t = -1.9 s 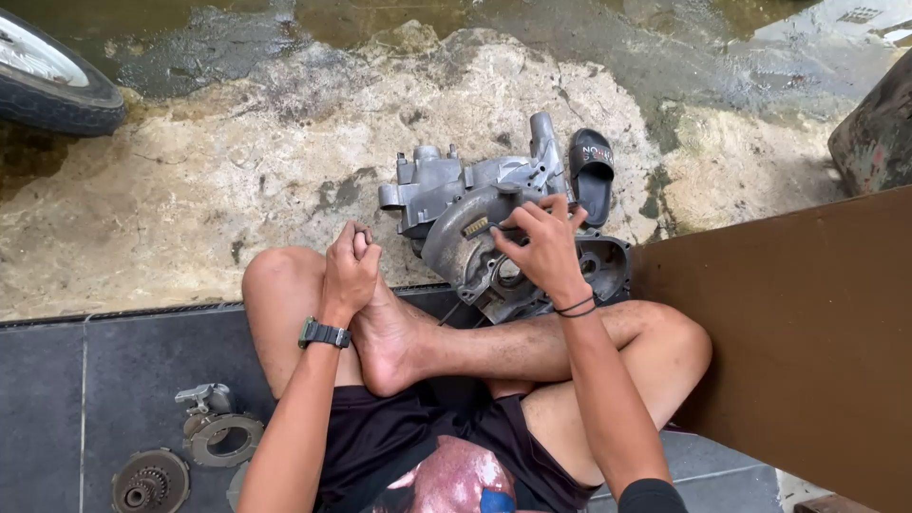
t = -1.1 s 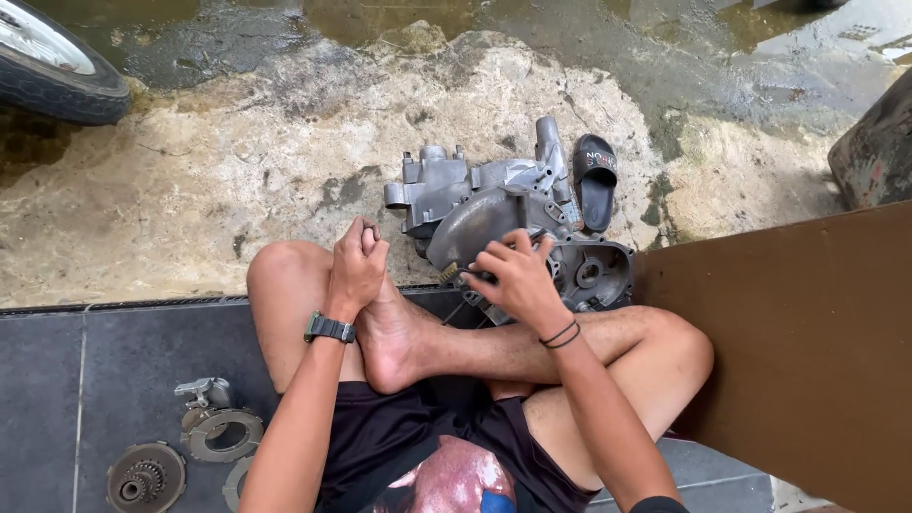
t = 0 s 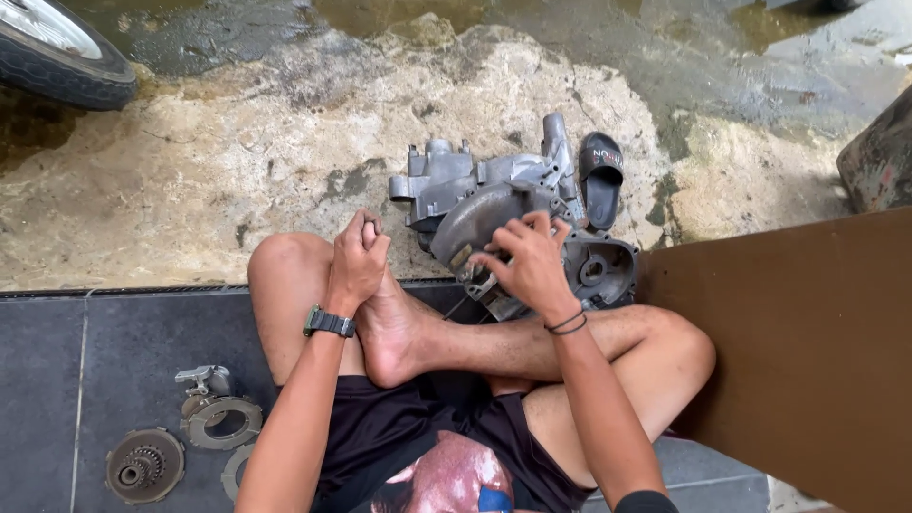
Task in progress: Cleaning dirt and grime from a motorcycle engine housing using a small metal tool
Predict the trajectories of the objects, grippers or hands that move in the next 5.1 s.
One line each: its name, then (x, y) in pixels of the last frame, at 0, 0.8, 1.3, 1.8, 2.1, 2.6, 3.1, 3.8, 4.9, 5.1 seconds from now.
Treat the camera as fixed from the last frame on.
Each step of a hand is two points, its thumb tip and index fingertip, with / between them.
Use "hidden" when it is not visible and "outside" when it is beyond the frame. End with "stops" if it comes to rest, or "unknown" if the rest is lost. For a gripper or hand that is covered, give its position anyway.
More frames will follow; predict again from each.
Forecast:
small wire brush with black handle: (480, 249) (488, 245) (497, 241) (485, 251) (479, 258) (507, 235) (474, 267) (495, 241) (511, 236) (504, 241)
right hand: (471, 259)/(493, 253) (475, 256)/(501, 250) (487, 252)/(509, 249) (473, 263)/(495, 259) (469, 266)/(491, 262) (496, 236)/(520, 237) (463, 276)/(486, 269) (485, 247)/(510, 244) (499, 234)/(528, 241) (496, 243)/(511, 243)

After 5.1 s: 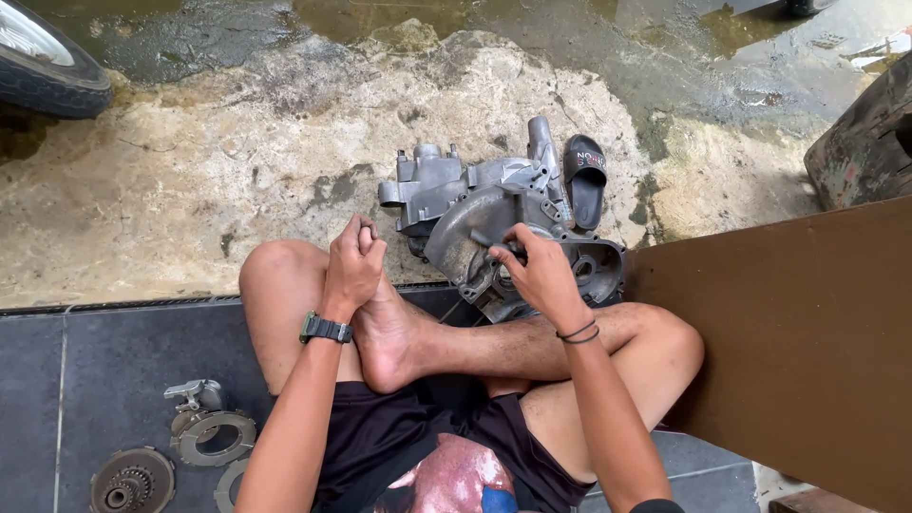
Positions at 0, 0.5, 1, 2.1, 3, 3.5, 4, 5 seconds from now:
small wire brush with black handle: (499, 245) (460, 283) (465, 266) (492, 234) (519, 222) (496, 204) (494, 178) (498, 154)
right hand: (492, 247)/(506, 247) (461, 294)/(462, 291) (457, 272)/(469, 282) (490, 242)/(489, 225) (509, 219)/(510, 221) (501, 214)/(498, 215) (498, 186)/(502, 190) (469, 194)/(486, 181)

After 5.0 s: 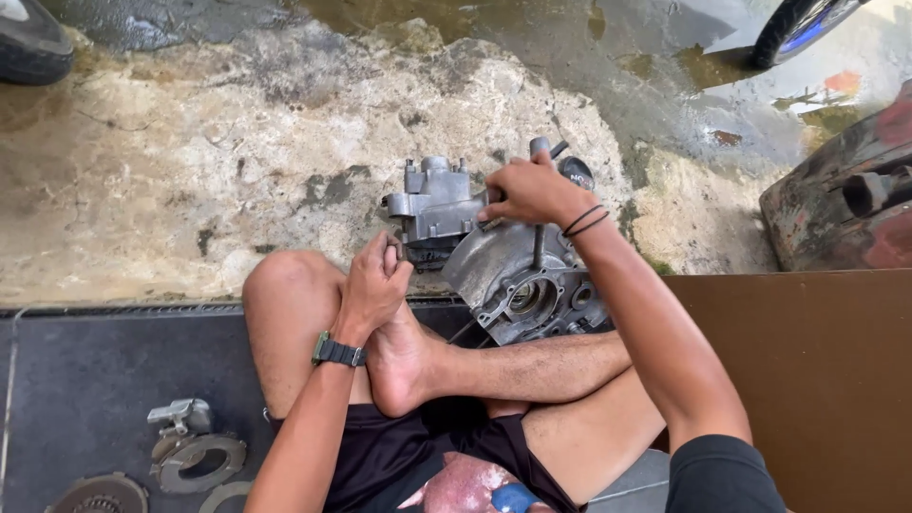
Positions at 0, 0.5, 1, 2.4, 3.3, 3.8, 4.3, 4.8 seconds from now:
small wire brush with black handle: (516, 182) (464, 211) (525, 198) (510, 246) (528, 248) (477, 276) (503, 247) (477, 266)
left hand: (404, 271)/(397, 264) (404, 269)/(398, 265) (404, 271)/(397, 265) (400, 262)/(393, 258) (395, 260)/(391, 257) (388, 254)/(383, 250) (382, 260)/(377, 256) (384, 261)/(380, 255)
right hand: (482, 219)/(499, 207) (435, 276)/(449, 255) (488, 233)/(503, 218) (485, 261)/(508, 249) (505, 250)/(530, 250) (453, 289)/(482, 280) (474, 254)/(502, 251) (452, 279)/(483, 269)

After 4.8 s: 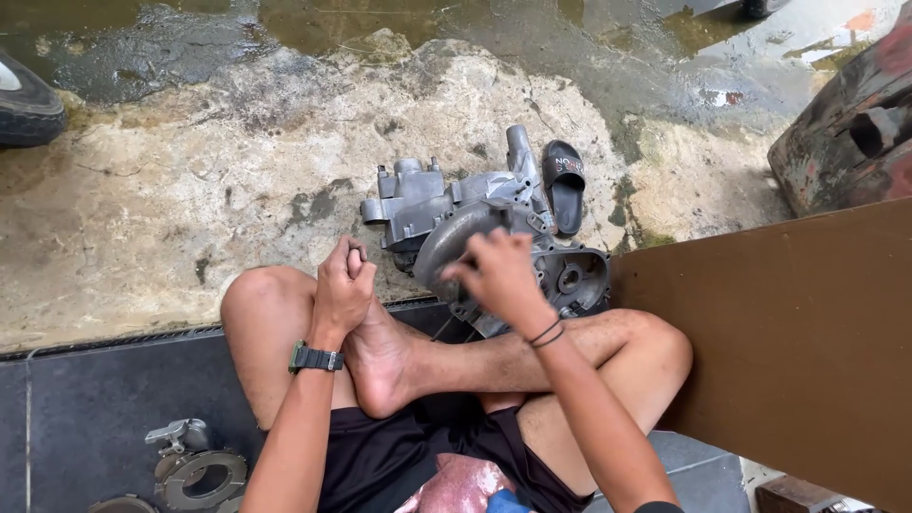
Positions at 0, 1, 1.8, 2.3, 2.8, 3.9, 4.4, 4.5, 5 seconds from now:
small wire brush with black handle: (463, 262) (490, 267) (482, 268) (483, 275) (498, 266) (498, 237) (486, 258) (494, 247) (496, 238)
right hand: (440, 278)/(470, 264) (467, 284)/(491, 268) (454, 281)/(479, 260) (463, 291)/(484, 271) (458, 299)/(481, 279) (478, 256)/(505, 239) (472, 277)/(497, 259) (480, 265)/(507, 250) (476, 256)/(502, 240)

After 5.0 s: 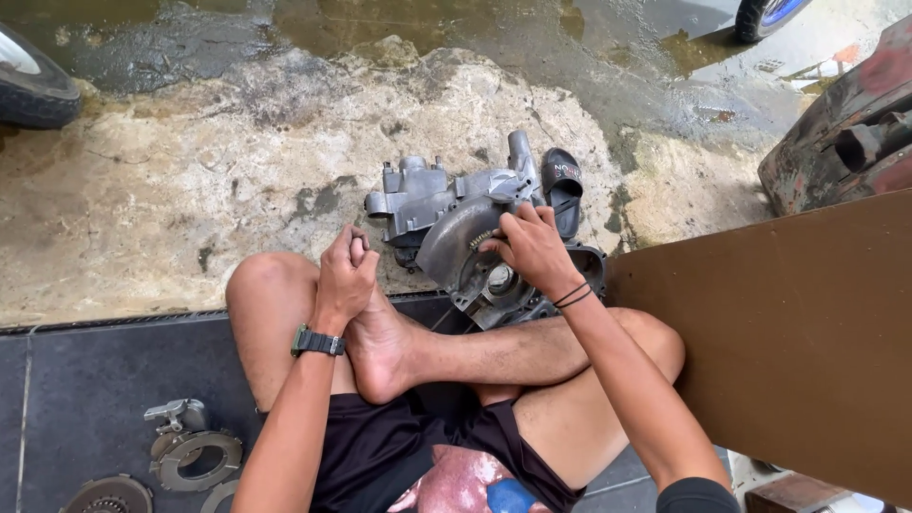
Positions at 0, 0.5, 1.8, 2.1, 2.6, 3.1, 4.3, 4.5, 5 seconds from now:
small wire brush with black handle: (497, 234) (493, 238) (463, 264) (456, 264) (503, 228) (501, 241) (466, 268) (501, 229) (463, 265)
left hand: (373, 257)/(368, 254) (375, 258)/(369, 255) (376, 260)/(371, 258) (377, 261)/(372, 259) (382, 261)/(380, 260) (377, 261)/(376, 260) (385, 258)/(382, 255) (392, 266)/(392, 258) (413, 265)/(410, 259)
right hand: (478, 250)/(503, 235) (475, 250)/(503, 239) (439, 274)/(468, 269) (430, 274)/(460, 267) (481, 229)/(508, 233) (475, 245)/(501, 250) (442, 276)/(471, 272) (475, 229)/(500, 236) (441, 274)/(468, 271)

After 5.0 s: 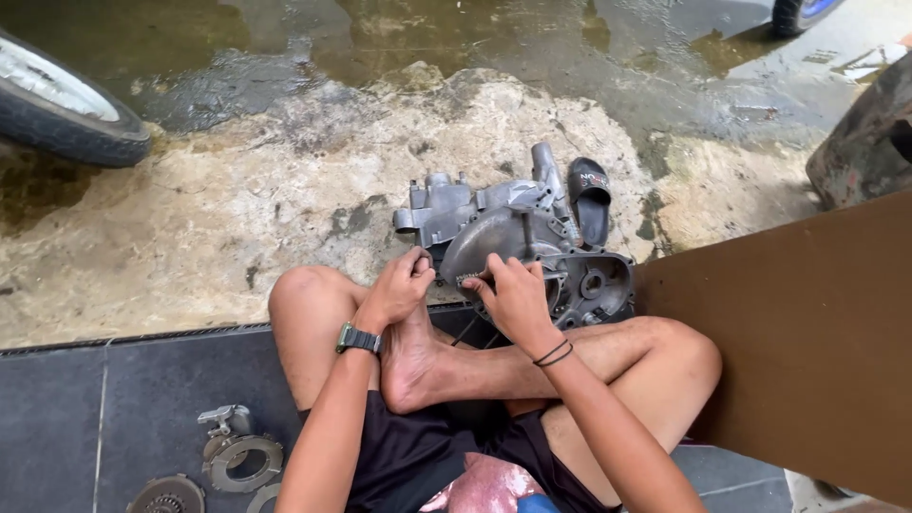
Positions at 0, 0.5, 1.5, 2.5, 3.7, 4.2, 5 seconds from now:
small wire brush with black handle: (482, 275) (537, 237) (492, 268) (492, 259) (524, 242) (514, 242) (510, 248)
right hand: (459, 283)/(486, 281) (509, 240)/(535, 245) (465, 273)/(498, 271) (469, 269)/(496, 268) (514, 243)/(525, 245) (517, 237)/(520, 250) (505, 246)/(512, 255)

